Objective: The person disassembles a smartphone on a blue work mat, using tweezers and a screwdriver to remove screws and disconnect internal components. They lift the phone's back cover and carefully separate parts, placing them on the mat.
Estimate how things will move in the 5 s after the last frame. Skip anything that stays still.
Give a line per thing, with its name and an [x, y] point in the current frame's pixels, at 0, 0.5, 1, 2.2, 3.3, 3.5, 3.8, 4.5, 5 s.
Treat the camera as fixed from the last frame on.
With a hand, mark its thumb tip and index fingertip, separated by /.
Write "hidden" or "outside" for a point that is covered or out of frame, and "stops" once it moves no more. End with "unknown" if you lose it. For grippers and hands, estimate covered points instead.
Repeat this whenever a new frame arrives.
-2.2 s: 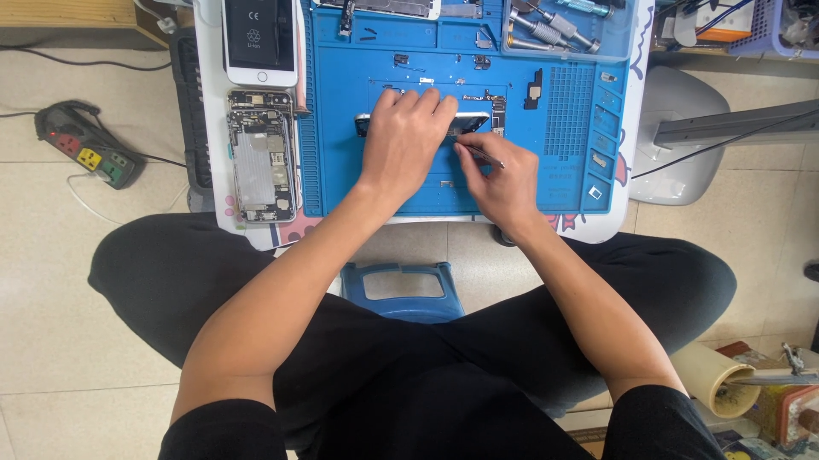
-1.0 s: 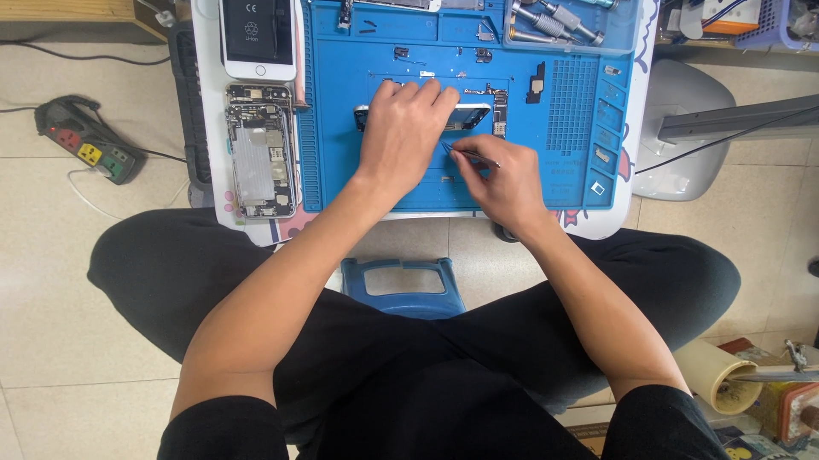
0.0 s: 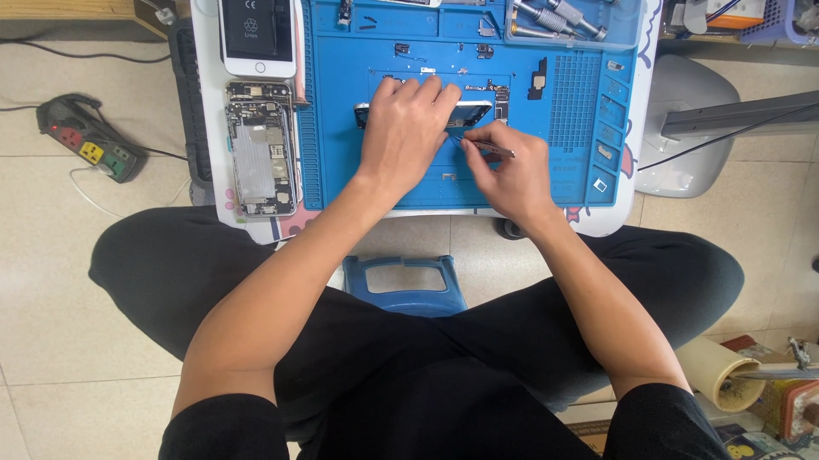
metal tweezers: [489, 147] [479, 151] [483, 148] [470, 152] [473, 151] [472, 151] [471, 151] [489, 147] [527, 26]
left hand: [444, 130]/[445, 104] [417, 109]/[443, 101] [418, 105]/[441, 104] [413, 125]/[444, 97] [412, 127]/[445, 96] [411, 126]/[444, 98] [410, 126]/[443, 98] [423, 109]/[443, 96] [414, 118]/[442, 101]
right hand: [465, 142]/[465, 142] [456, 149]/[456, 147] [460, 145]/[464, 145] [447, 148]/[450, 146] [449, 147]/[452, 146] [448, 149]/[452, 146] [449, 148]/[453, 147] [460, 146]/[462, 146] [491, 23]/[497, 22]

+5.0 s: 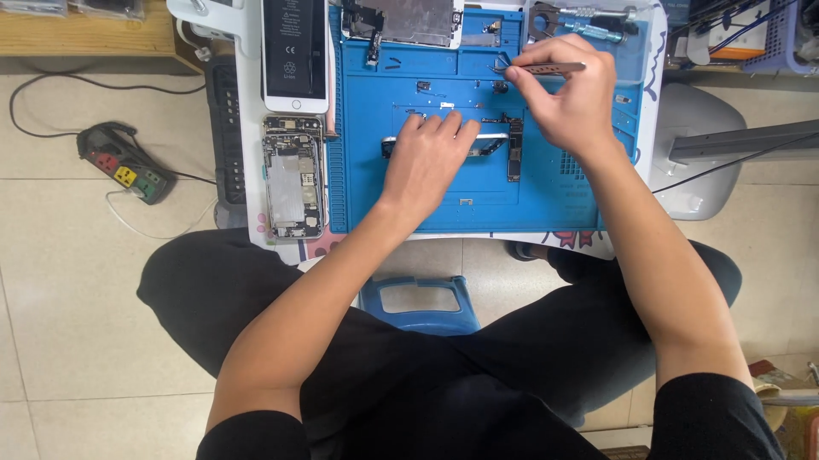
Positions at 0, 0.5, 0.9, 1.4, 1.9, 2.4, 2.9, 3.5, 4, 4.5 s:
metal tweezers: [543, 69] [503, 44] [498, 46] [511, 48] [678, 104] [640, 122] [600, 120] stops
silver precision screwdriver: [583, 57] [583, 57] [583, 57] [583, 57] [583, 57] [583, 57] [583, 57] [588, 40] [540, 121] [491, 139]
left hand: [436, 148]/[463, 134] [444, 139]/[463, 129] [445, 138]/[463, 132] [447, 139]/[463, 134] [436, 148]/[465, 132] [437, 139]/[464, 136] [434, 141]/[462, 138] [439, 137]/[462, 135] [435, 142]/[462, 135] [455, 137]/[465, 132]
right hand: [510, 66]/[515, 65] [485, 53]/[486, 49] [480, 53]/[483, 49] [492, 51]/[494, 48] [639, 94]/[652, 63] [604, 119]/[603, 107] [606, 91]/[628, 76] [591, 46]/[602, 34] [532, 114]/[527, 126] [479, 137]/[482, 139]

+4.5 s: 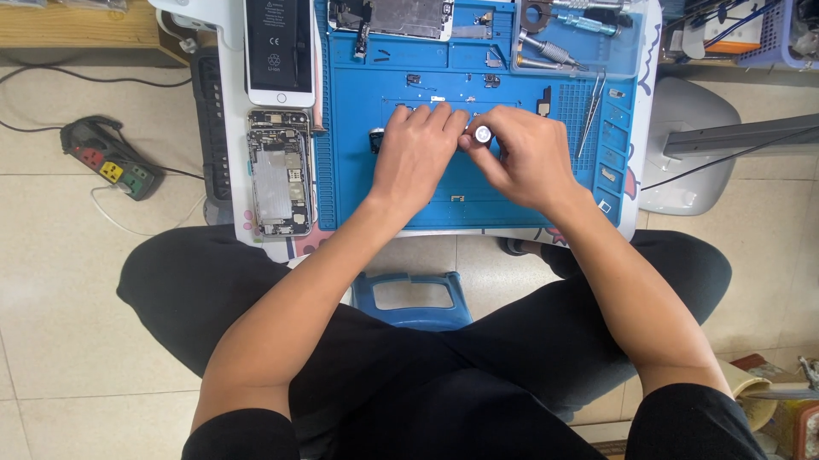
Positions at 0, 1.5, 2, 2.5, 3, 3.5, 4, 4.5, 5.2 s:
silver precision screwdriver: [480, 134] [478, 137] [476, 140] hidden hidden hidden hidden hidden [453, 124]
left hand: [445, 133]/[454, 127] [437, 132]/[454, 121] [434, 131]/[452, 124] [436, 132]/[447, 126] [443, 127]/[450, 121] [431, 130]/[448, 128] [427, 134]/[448, 126] [434, 130]/[450, 120] [409, 132]/[436, 115]
right hand: [468, 132]/[471, 135] [468, 135]/[469, 136] [466, 136]/[472, 138] [466, 133]/[470, 135] [464, 129]/[467, 131] [470, 130]/[474, 130] [469, 129]/[475, 129] [465, 120]/[471, 128] [468, 121]/[453, 115]

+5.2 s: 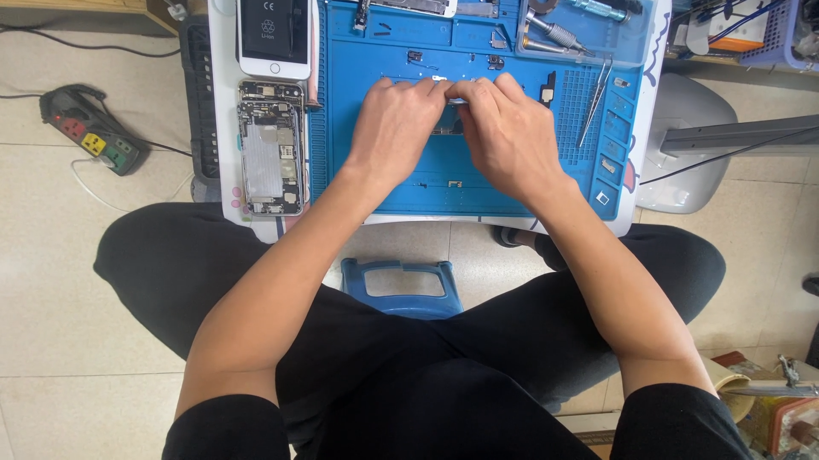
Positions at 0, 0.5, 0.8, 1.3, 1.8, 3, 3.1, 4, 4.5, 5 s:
left hand: [409, 113]/[438, 96] [411, 111]/[435, 103] [413, 111]/[439, 100] [413, 111]/[436, 105] [416, 114]/[441, 104] [417, 113]/[439, 105] [416, 115]/[439, 106] [419, 112]/[439, 109] stops
right hand: [471, 101]/[457, 95] [472, 99]/[460, 90] [480, 104]/[463, 93] [483, 103]/[468, 90] [481, 114]/[466, 97] [468, 108]/[464, 99] [467, 105]/[464, 99] [479, 113]/[467, 104] [473, 121]/[462, 114] [472, 121]/[461, 115]

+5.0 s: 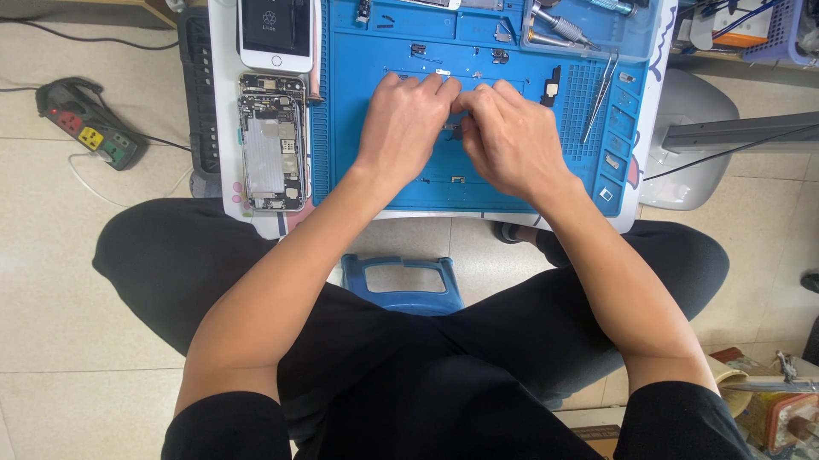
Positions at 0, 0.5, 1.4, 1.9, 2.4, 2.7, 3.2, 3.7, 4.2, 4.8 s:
metal tweezers: [599, 100] [599, 100] [599, 100] [599, 100] [599, 100] [599, 100] [599, 100] [599, 100] [603, 113] [540, 137]
silver precision screwdriver: hidden [463, 125] [485, 123] [654, 35] outside [617, 13] [604, 10] [595, 27] stops
left hand: [424, 108]/[442, 107] [446, 128]/[443, 101] [445, 129]/[445, 96] [456, 138]/[447, 91] [455, 139]/[445, 96] [459, 146]/[448, 95] [432, 104]/[445, 99] [428, 102]/[447, 92] [422, 103]/[445, 98] [451, 138]/[449, 95]
right hand: [476, 116]/[466, 109] [476, 124]/[471, 119] [500, 126]/[492, 119] [672, 29]/[659, 27] [661, 10]/outside [630, 19]/[622, 3] [621, 26]/[619, 14] [628, 47]/[618, 44] [609, 88]/[602, 84] [519, 129]/[517, 119]

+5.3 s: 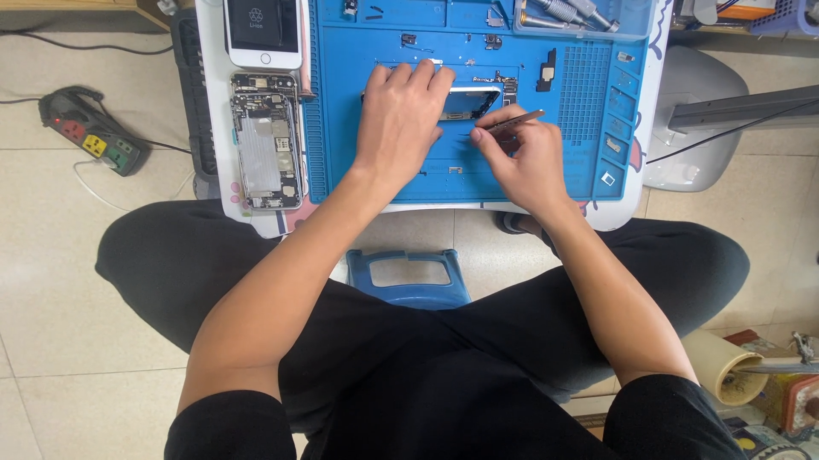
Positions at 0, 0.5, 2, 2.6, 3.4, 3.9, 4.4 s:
metal tweezers: [507, 124] [491, 130] [483, 136] [482, 135] [601, 32] outside outside
left hand: [441, 129]/[440, 81] [436, 122]/[440, 82] [418, 101]/[436, 86] stops
right hand: [474, 129]/[474, 132] [465, 131]/[462, 137] [455, 133]/[454, 131] [453, 134]/[452, 131] [554, 33]/[552, 36] outside outside

